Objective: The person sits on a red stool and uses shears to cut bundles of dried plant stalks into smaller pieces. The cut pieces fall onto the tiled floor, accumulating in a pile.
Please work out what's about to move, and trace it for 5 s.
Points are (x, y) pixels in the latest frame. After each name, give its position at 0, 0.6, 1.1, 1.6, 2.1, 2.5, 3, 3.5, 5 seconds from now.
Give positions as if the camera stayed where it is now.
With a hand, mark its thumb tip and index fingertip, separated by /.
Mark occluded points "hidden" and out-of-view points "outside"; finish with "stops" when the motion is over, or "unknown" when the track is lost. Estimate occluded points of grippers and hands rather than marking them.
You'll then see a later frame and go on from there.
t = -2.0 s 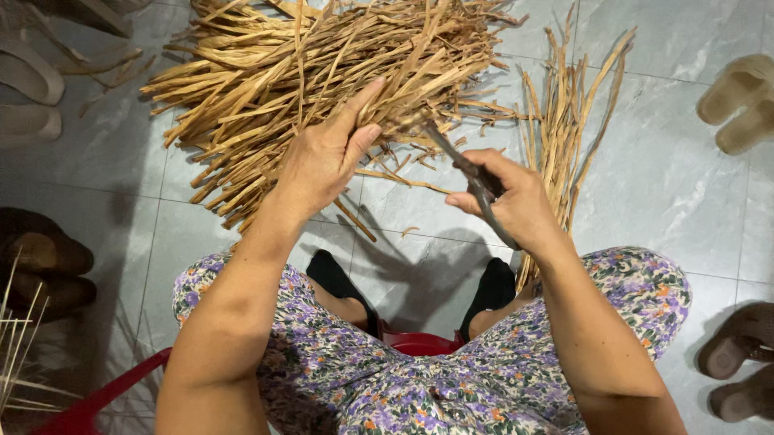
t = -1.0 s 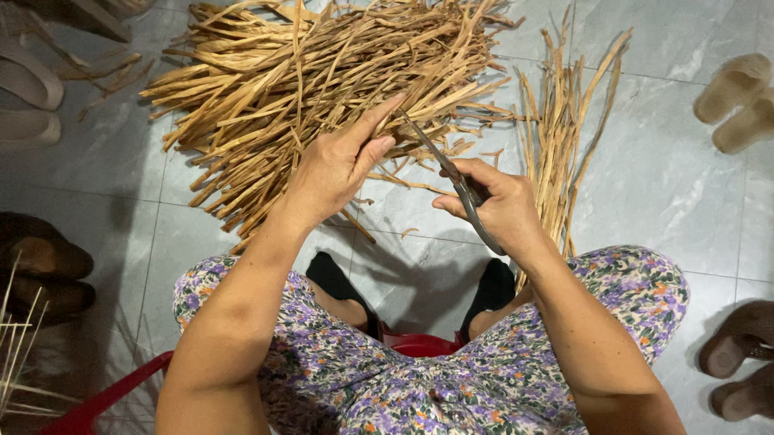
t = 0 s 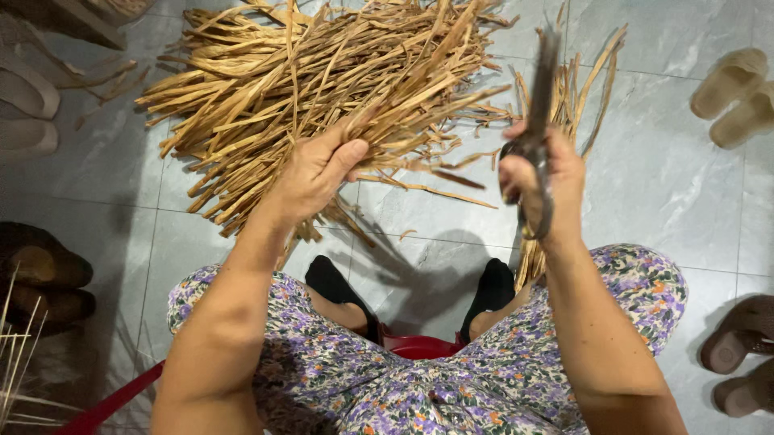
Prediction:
dark metal shears: (535, 139) (523, 131) (542, 126) (430, 168) (597, 130) (739, 160) outside outside (615, 122)
bundle of dried stalks: (369, 133) (381, 169) (360, 151) (375, 105) (562, 138) (571, 162) (531, 168) (528, 174) hidden
left hand: (363, 144)/(371, 109) (365, 179)/(381, 177) (355, 157)/(375, 137) (357, 62)/(389, 46) (522, 219)/(518, 127) (571, 194)/(569, 180) (542, 198)/(533, 198) (540, 241)/(522, 221) (314, 164)/(279, 140)
right hand: (501, 159)/(512, 137) (490, 162)/(505, 128) (511, 142)/(521, 118) (393, 220)/(420, 137) (556, 113)/(572, 102) (703, 123)/(750, 118) outside outside (619, 122)/(614, 112)

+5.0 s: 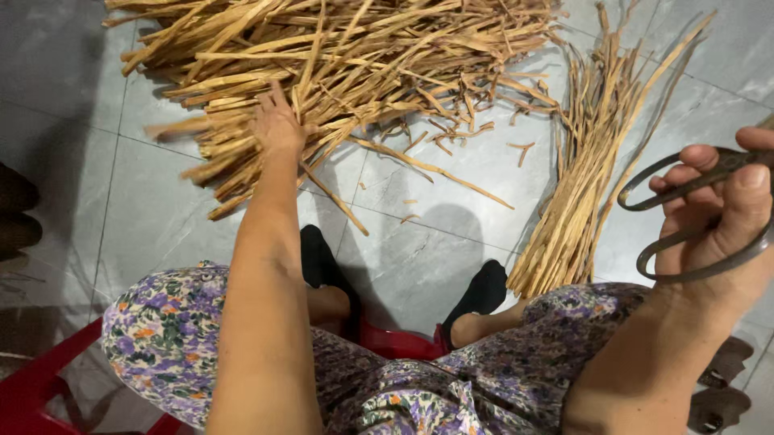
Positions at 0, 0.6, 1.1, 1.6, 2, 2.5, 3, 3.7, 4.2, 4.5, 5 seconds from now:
dark metal shears: (732, 187) outside outside outside (770, 190) (726, 182) (486, 178) (557, 157) (592, 158) (575, 162) (545, 172)
thick bundle of dried stalks: (296, 115) (263, 100) (237, 40) (212, 48) (336, 89) (348, 84) (439, 123) (512, 146) (539, 155) (521, 153) (479, 150)
left hand: (319, 129)/(279, 92) (291, 107)/(264, 87) (252, 23)/outside outside (374, 111)/(345, 95) (346, 35)/(342, 18) (461, 69)/(466, 74) (468, 146)/(463, 157) (491, 248)/(474, 235) (502, 245)/(511, 172) (509, 152)/(506, 133)
right hand: (742, 193)/(730, 171) outside/(772, 169) outside (758, 176)/(762, 149) (745, 172)/(751, 142) (690, 170)/(703, 141) (444, 225)/(484, 141) (499, 188)/(512, 146) (539, 164)/(537, 134) (518, 174)/(529, 131) (504, 195)/(521, 125)

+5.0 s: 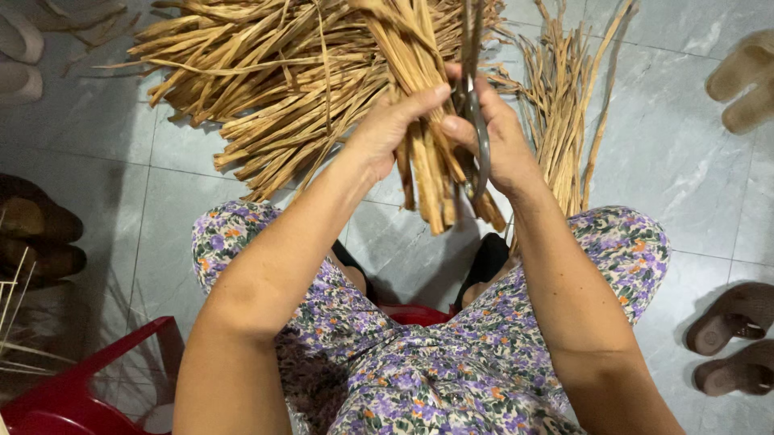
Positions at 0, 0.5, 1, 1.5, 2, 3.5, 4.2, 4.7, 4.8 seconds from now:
dark metal shears: (472, 103) (529, 83) (453, 103) (479, 101) (498, 90) (524, 93) (436, 175) (444, 143) (445, 140)
thick bundle of dried stalks: (421, 97) (340, 55) (367, 75) (375, 76) (377, 67) (318, 49) (272, 33) (302, 49) (304, 49)
left hand: (440, 90)/(445, 86) (312, 5)/outside (346, 25)/(374, 18) (372, 31)/(395, 40) (393, 44)/(405, 39) (329, 26)/(334, 21) (260, 3)/outside (304, 21)/(319, 13) (306, 22)/(321, 14)
right hand: (442, 124)/(449, 72) (502, 82)/(510, 55) (428, 130)/(427, 113) (447, 115)/(458, 82) (465, 96)/(485, 61) (480, 103)/(505, 76) (408, 186)/(419, 164) (412, 156)/(425, 144) (412, 156)/(424, 146)

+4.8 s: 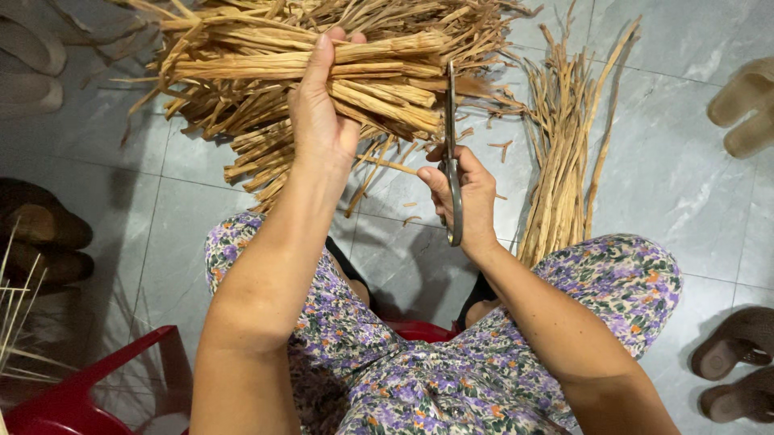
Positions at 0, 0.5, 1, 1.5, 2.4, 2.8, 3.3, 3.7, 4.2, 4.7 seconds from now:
dark metal shears: (451, 155) (457, 148) (511, 139) (460, 150) (481, 127) (485, 123) (519, 127) (502, 124) (442, 149) (429, 251)
thick bundle of dried stalks: (317, 66) (326, 71) (312, 66) (342, 72) (362, 81) (375, 85) (348, 69) (358, 68) (394, 76) (341, 99)
left hand: (320, 41)/(334, 33) (329, 45)/(340, 35) (317, 43)/(333, 36) (353, 52)/(364, 48) (372, 52)/(391, 48) (390, 60)/(404, 60) (365, 49)/(376, 49) (399, 77)/(397, 76) (420, 92)/(434, 92) (325, 13)/outside
right hand: (419, 169)/(431, 160) (425, 163)/(438, 154) (475, 141)/(490, 121) (436, 149)/(457, 123) (453, 133)/(459, 111) (455, 122)/(453, 106) (501, 116)/(503, 105) (455, 130)/(500, 89) (417, 181)/(438, 128) (408, 266)/(416, 217)

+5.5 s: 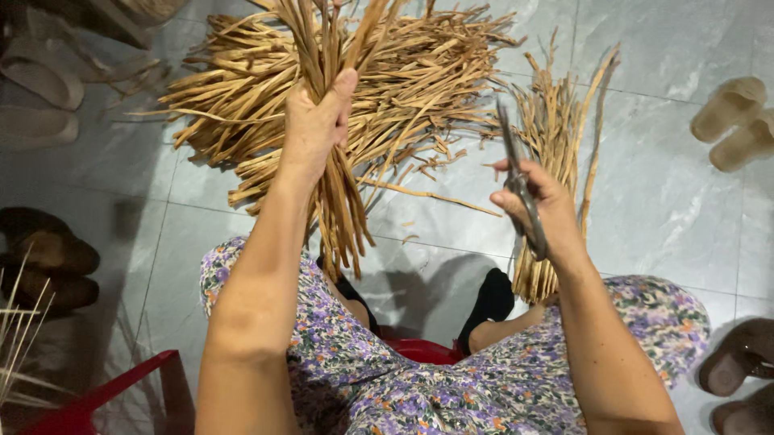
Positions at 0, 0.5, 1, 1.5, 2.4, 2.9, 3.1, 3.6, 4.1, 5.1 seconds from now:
dark metal shears: (518, 181) (522, 165) (520, 163) (550, 156) (491, 159) (538, 167) (502, 186) (491, 182) (491, 183) (525, 162)
thick bundle of dried stalks: (327, 115) (377, 131) (385, 132) (363, 136) (394, 147) (363, 135) (383, 141) (394, 151) (396, 151) (355, 135)
left hand: (351, 74)/(348, 94) (413, 134)/(401, 147) (419, 144)/(410, 151) (397, 143)/(387, 149) (414, 147)/(400, 165) (385, 121)/(378, 153) (400, 134)/(393, 146) (417, 157)/(406, 157) (416, 159)/(398, 168) (376, 121)/(373, 128)
right hand: (490, 200)/(496, 169) (492, 189)/(508, 147) (487, 185)/(506, 147) (530, 163)/(536, 138) (473, 189)/(502, 146) (504, 175)/(517, 149) (472, 204)/(485, 163) (465, 201)/(473, 169) (465, 200)/(471, 168) (495, 180)/(511, 151)

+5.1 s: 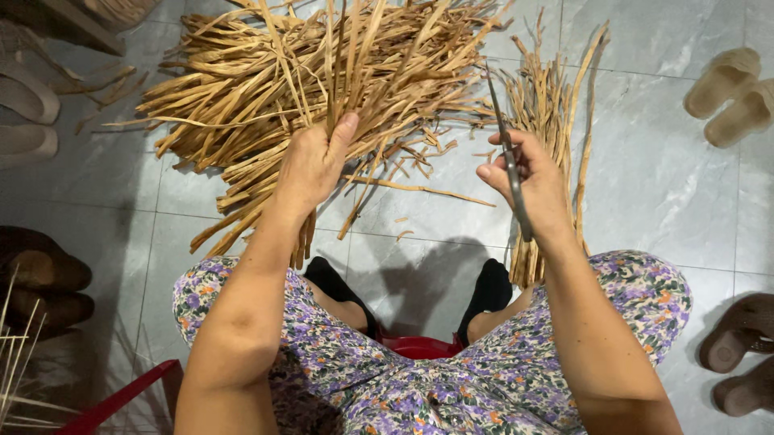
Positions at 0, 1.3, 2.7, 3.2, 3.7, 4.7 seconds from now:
dark metal shears: (508, 151) (463, 165) (487, 174) (525, 149) (521, 154) (597, 134)
thick bundle of dried stalks: (333, 133) (355, 165) (357, 190) (345, 175) (359, 178) (352, 167)
left hand: (352, 117)/(351, 124) (404, 155)/(387, 150) (395, 182)/(417, 137) (375, 174)/(389, 126) (387, 187)/(402, 144) (363, 184)/(365, 159)
right hand: (479, 171)/(493, 140) (438, 190)/(456, 150) (461, 194)/(478, 164) (496, 169)/(508, 142) (494, 170)/(502, 152) (569, 137)/(575, 120)

